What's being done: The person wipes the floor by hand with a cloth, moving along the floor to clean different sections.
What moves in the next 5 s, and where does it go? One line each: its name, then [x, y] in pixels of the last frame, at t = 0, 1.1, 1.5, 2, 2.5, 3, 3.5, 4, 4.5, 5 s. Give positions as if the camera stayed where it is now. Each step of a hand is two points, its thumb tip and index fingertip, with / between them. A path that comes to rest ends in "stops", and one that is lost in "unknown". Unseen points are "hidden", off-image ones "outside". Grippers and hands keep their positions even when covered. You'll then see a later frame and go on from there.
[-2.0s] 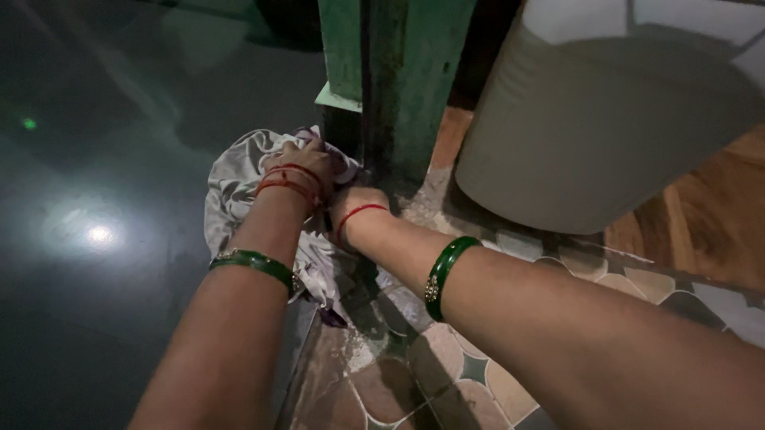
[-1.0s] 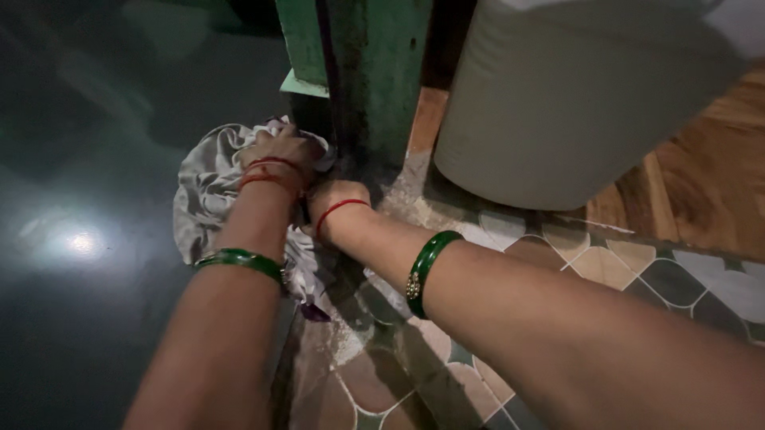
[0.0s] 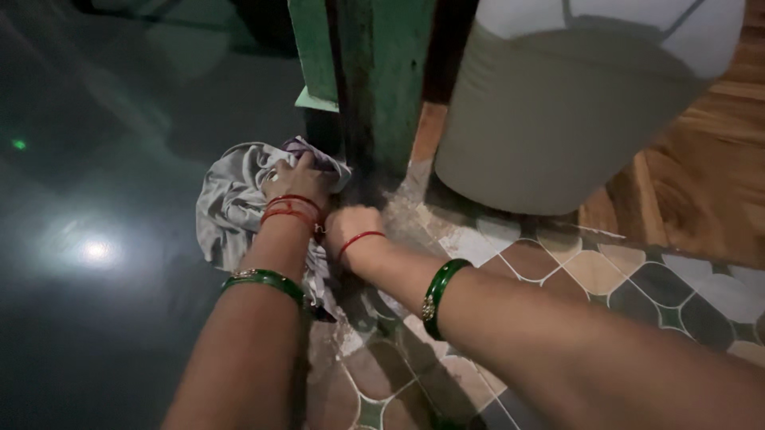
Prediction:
white and purple cloth: [263, 213] outside outside [139, 397] [198, 333] [33, 384] [192, 213] [242, 188] [266, 195] [281, 191]
left hand: [327, 198]/[339, 175] [64, 351]/[92, 283] outside [87, 409]/[78, 359] [232, 368]/[208, 317] [91, 372]/[40, 357] [233, 228]/[207, 182] [289, 197]/[277, 166] [303, 194]/[302, 175] [318, 198]/[317, 176]
right hand: [334, 245]/[341, 236] outside/[156, 240] outside [207, 388]/[132, 369] [264, 354]/[226, 313] [251, 318]/[241, 228] [251, 310]/[250, 240] [280, 285]/[303, 195] [297, 287]/[330, 234] [300, 291]/[335, 238]

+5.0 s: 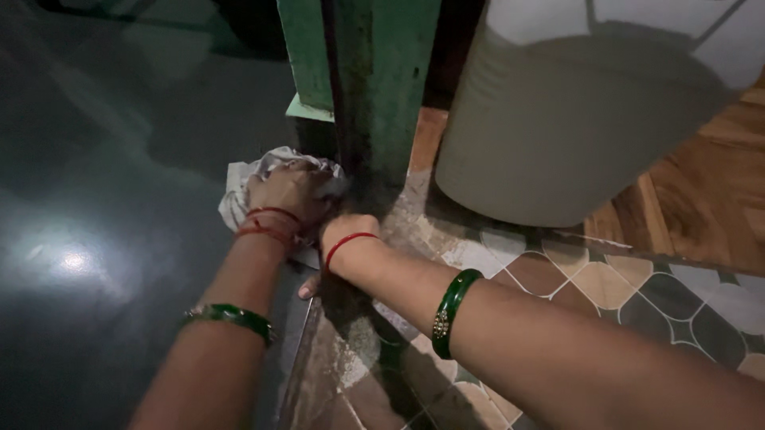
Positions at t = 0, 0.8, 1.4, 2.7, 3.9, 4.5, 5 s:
white and purple cloth: [282, 193] [282, 203] [147, 213] [40, 110] [274, 70] [294, 74] [298, 79]
left hand: [323, 201]/[320, 177] [323, 214]/[320, 180] [124, 208]/[108, 177] outside/[11, 19] [298, 112]/[304, 78] [295, 106]/[317, 86] [309, 109]/[325, 93]
right hand: [306, 304]/[341, 244] [329, 261]/[338, 243] [230, 285]/[213, 227] [103, 192]/[116, 173] [291, 105]/[299, 86] [297, 116]/[307, 115] [292, 139]/[301, 134]

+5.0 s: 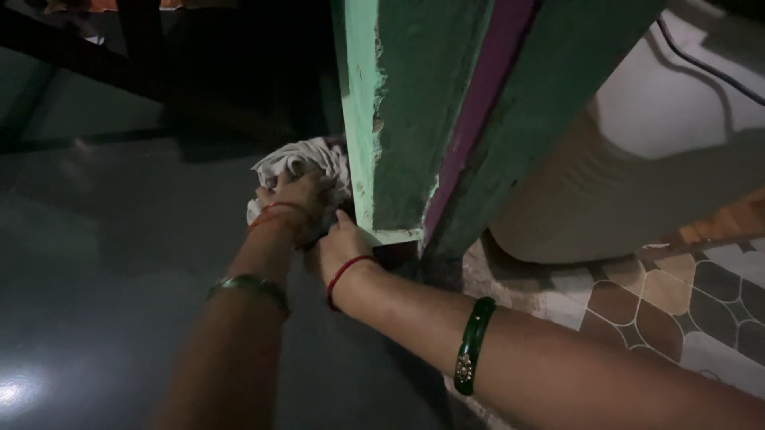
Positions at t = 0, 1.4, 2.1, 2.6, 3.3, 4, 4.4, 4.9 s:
white and purple cloth: [301, 182] [295, 202] [294, 171] [286, 240] [297, 306] [274, 221] [283, 170] [284, 164]
left hand: [327, 218]/[336, 187] [328, 230]/[335, 205] [328, 185]/[333, 158] [318, 261]/[332, 240] [373, 342]/[354, 300] [304, 243]/[308, 213] [313, 181]/[320, 157] [320, 174]/[323, 144]
right hand: [324, 266]/[327, 250] [320, 317]/[328, 299] [317, 321]/[321, 269] [341, 334]/[341, 327] [348, 302]/[349, 297] [283, 298]/[285, 231] [292, 237]/[304, 196] [308, 270]/[311, 256]

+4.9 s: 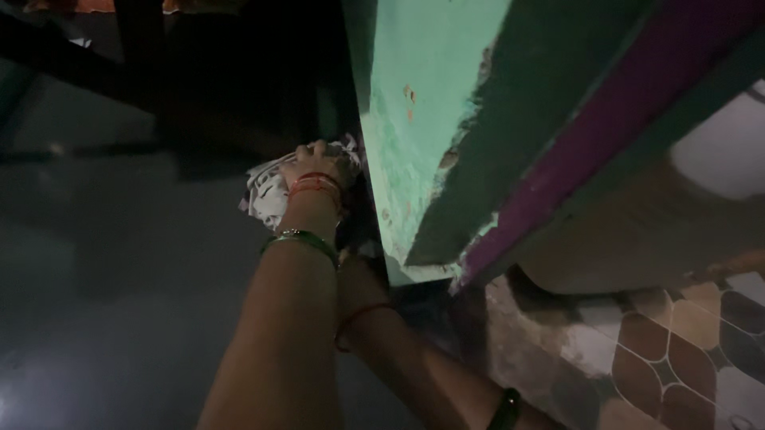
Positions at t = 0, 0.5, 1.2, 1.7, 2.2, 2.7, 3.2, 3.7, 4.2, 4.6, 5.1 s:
white and purple cloth: [299, 182] [295, 235] [313, 319] outside outside hidden hidden hidden hidden hidden outside
left hand: [340, 193]/[341, 160] [337, 242]/[345, 213] [347, 336]/[356, 309] outside/[267, 399] outside unknown
right hand: [332, 302]/[333, 285] [343, 340]/[344, 329] [347, 410]/[349, 396] outside outside unknown

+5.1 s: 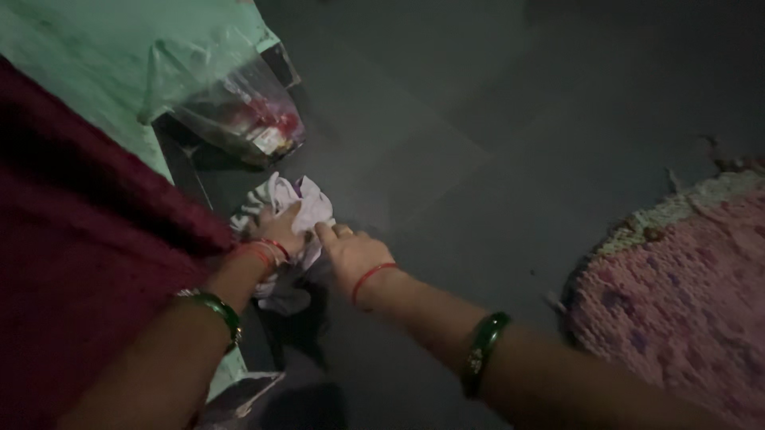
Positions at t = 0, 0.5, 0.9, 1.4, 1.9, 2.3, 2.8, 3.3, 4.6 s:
white and purple cloth: [285, 233] [283, 230] [267, 214] [267, 228] [292, 239] [304, 253] [285, 238] [273, 216] [313, 269]
left hand: [307, 234]/[297, 203] [310, 224]/[289, 198] [296, 203]/[269, 191] [292, 227]/[267, 213] [324, 257]/[294, 230] [320, 265]/[303, 245] [305, 229]/[273, 200] [291, 212]/[267, 180] [340, 294]/[315, 252]
right hand: [344, 275]/[324, 225] [366, 278]/[341, 232] [372, 289]/[343, 232] [363, 296]/[345, 247] [365, 294]/[348, 238] [369, 299]/[346, 245] [368, 291]/[342, 232] [367, 284]/[353, 235] [376, 285]/[362, 255]

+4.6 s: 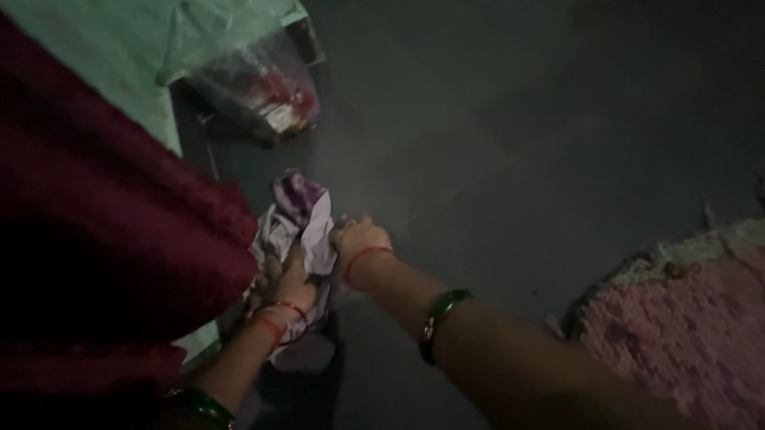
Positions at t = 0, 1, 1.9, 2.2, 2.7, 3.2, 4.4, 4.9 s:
white and purple cloth: [293, 251] [261, 165] [279, 124] [267, 120] [275, 121] [290, 115] [276, 168] [286, 188]
clear plastic bag with items: [251, 78] [251, 78] [298, 26] [295, 31] [295, 36] [339, 31] [319, 39] [319, 39]
left hand: [317, 278]/[297, 234] [288, 156]/[260, 128] [294, 115]/[287, 99] [281, 107]/[260, 93] [300, 94]/[284, 97] [294, 101]/[283, 95] [285, 172]/[255, 151] [289, 193]/[273, 174]
right hand: [352, 272]/[342, 241] [318, 226]/[312, 160] [336, 231]/[328, 167] [341, 232]/[330, 167] [341, 231]/[328, 170] [335, 233]/[322, 170] [326, 227]/[323, 182] [338, 253]/[333, 208]

